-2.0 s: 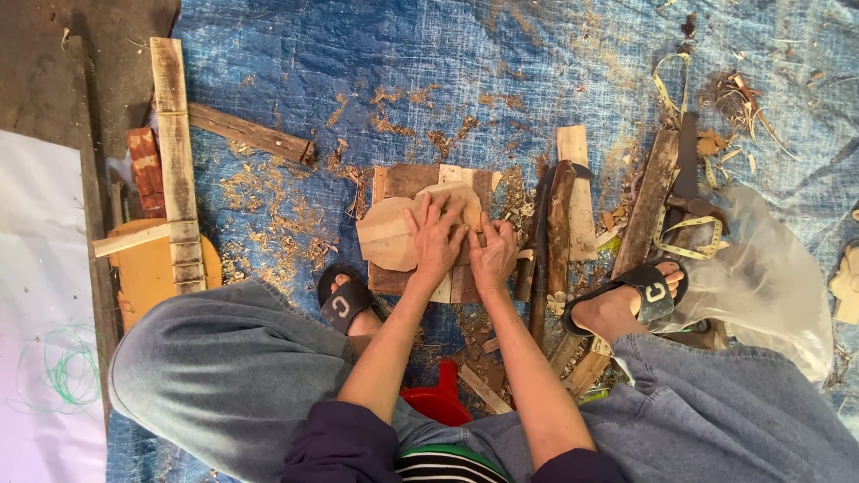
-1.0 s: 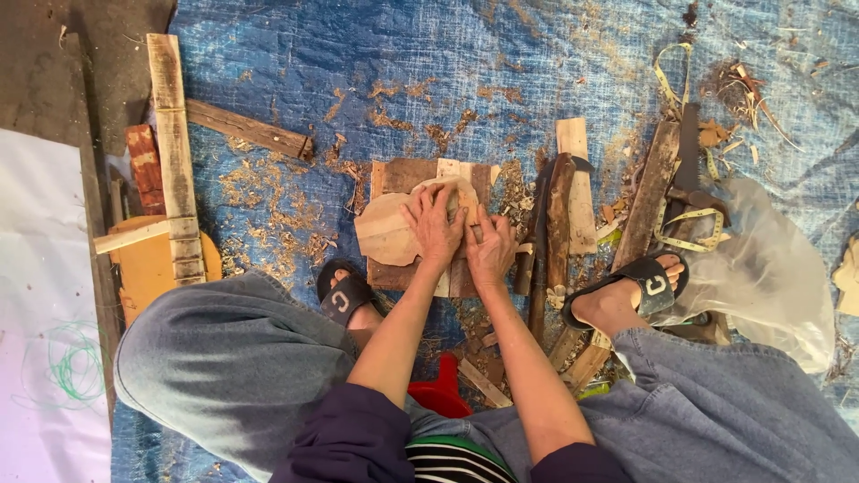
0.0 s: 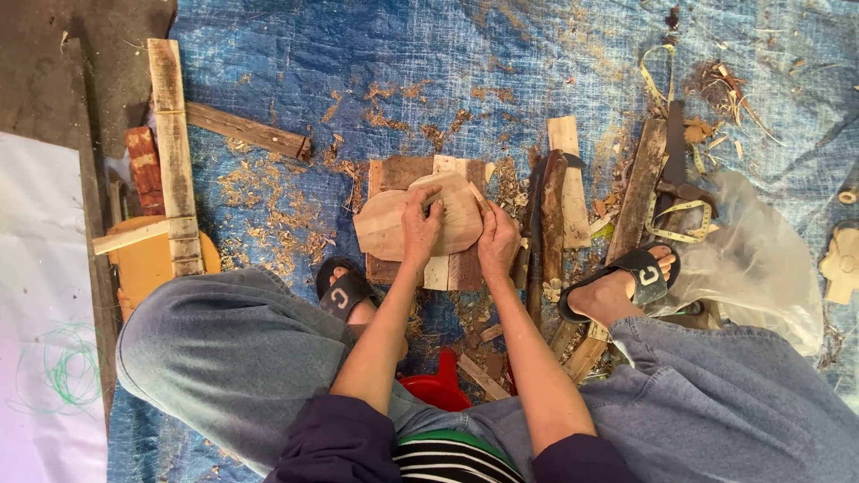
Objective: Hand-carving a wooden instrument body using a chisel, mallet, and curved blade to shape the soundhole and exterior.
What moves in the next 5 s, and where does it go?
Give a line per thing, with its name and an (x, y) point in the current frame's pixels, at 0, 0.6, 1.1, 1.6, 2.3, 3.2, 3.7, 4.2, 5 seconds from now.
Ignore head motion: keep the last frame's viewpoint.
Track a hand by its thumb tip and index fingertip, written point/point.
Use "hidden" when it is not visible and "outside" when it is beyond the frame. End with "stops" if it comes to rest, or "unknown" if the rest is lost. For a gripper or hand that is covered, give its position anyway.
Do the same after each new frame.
small pale wooden piece: (478, 199) (461, 212) (484, 198) (472, 205) stops
left hand: (440, 204)/(441, 190) (459, 195)/(457, 192) (388, 195)/(376, 180) (381, 209)/(370, 196) (386, 211)/(375, 198) (383, 210)/(373, 197) (382, 208)/(372, 197) stops
right hand: (488, 210)/(485, 203) (473, 209)/(472, 203) (492, 208)/(494, 200) (478, 213)/(482, 201) (458, 216)/(480, 199) stops

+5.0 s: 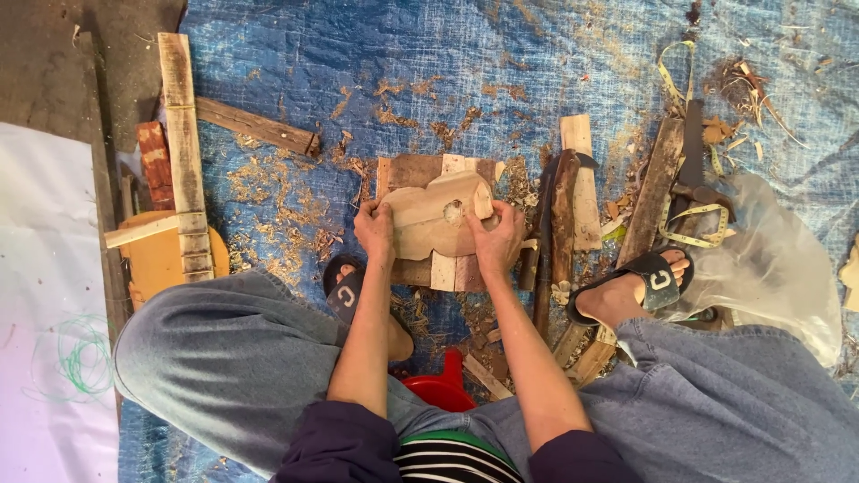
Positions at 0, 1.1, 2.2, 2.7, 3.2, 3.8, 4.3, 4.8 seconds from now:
guitar-shaped wooden board with soundhole: (434, 216) (436, 216) (449, 183) (481, 165) (472, 127) (451, 110) (473, 107) (496, 95)
small pale wooden piece: (483, 201) (486, 202) (529, 180) hidden hidden hidden hidden hidden
left hand: (386, 203)/(382, 201) (387, 204)/(382, 201) (366, 166)/(363, 158) (436, 214)/(451, 182) (437, 226)/(407, 182) (414, 214)/(386, 178) (432, 218)/(404, 178) (440, 217)/(437, 196)
right hand: (467, 215)/(491, 202) (479, 207)/(496, 198) (531, 180)/(527, 177) (486, 223)/(500, 211) (464, 232)/(464, 229) (505, 228)/(487, 202) (503, 223)/(496, 209) (517, 223)/(514, 201)

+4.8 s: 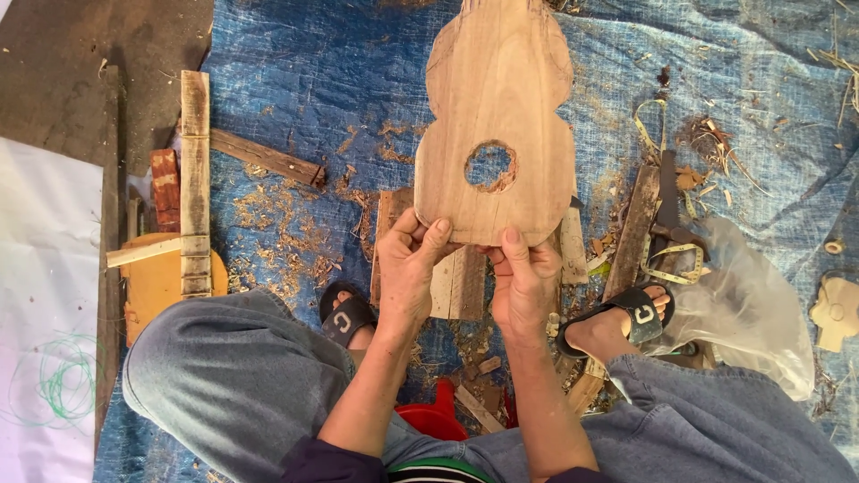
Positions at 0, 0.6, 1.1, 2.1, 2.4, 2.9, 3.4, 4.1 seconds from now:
guitar-shaped wooden board with soundhole: (495, 123) (490, 125) (493, 128) (515, 120) (518, 124) (495, 129) (447, 155) (519, 236)
left hand: (445, 224)/(443, 208) (440, 222)/(438, 208) (441, 225)/(439, 210) (446, 231)/(448, 210) (449, 232)/(450, 206) (466, 239)/(445, 219) (429, 218)/(413, 205) (452, 223)/(439, 217)
right hand: (513, 233)/(509, 216) (508, 237)/(510, 215) (508, 241)/(517, 216) (521, 253)/(526, 230) (518, 247)/(530, 222) (502, 248)/(524, 217) (485, 257)/(554, 177) (514, 252)/(521, 237)

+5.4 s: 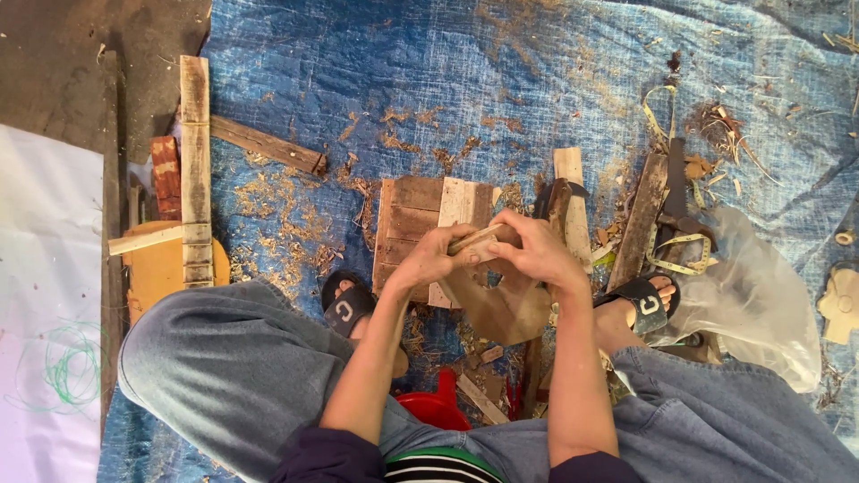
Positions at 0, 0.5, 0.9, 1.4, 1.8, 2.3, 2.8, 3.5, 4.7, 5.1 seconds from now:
guitar-shaped wooden board with soundhole: (497, 284) (463, 229) (464, 230) (470, 230) (461, 211) (461, 198) stops
small pale wooden piece: (475, 251) (419, 228) (421, 231) (431, 238) (442, 241) (442, 234) (442, 237) (450, 247) stops
left hand: (476, 262)/(486, 242) (426, 232)/(417, 224) (427, 235)/(416, 230) (431, 242)/(412, 240) (444, 249)/(409, 233) (435, 248)/(417, 231) (431, 245)/(433, 232) (440, 248)/(437, 241) (440, 245)/(420, 230) (444, 245)/(422, 228)
right hand: (488, 249)/(490, 231) (487, 220)/(491, 202) (522, 223)/(545, 219) (522, 236)/(530, 228) (502, 194)/(511, 179) (451, 239)/(444, 223) (448, 248)/(452, 225) (459, 249)/(461, 235) (456, 247)/(477, 229) (461, 247)/(498, 228)

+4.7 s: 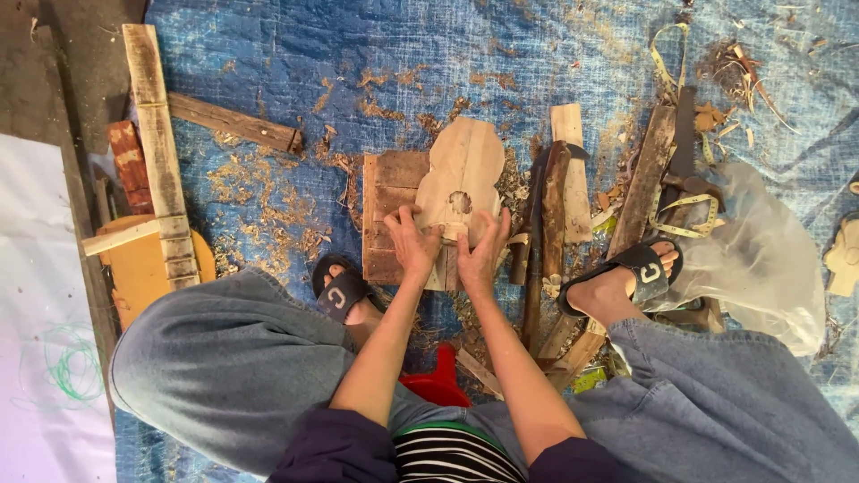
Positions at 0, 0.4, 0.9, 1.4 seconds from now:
right hand: (458, 232)/(480, 212) (463, 232)/(503, 209) stops

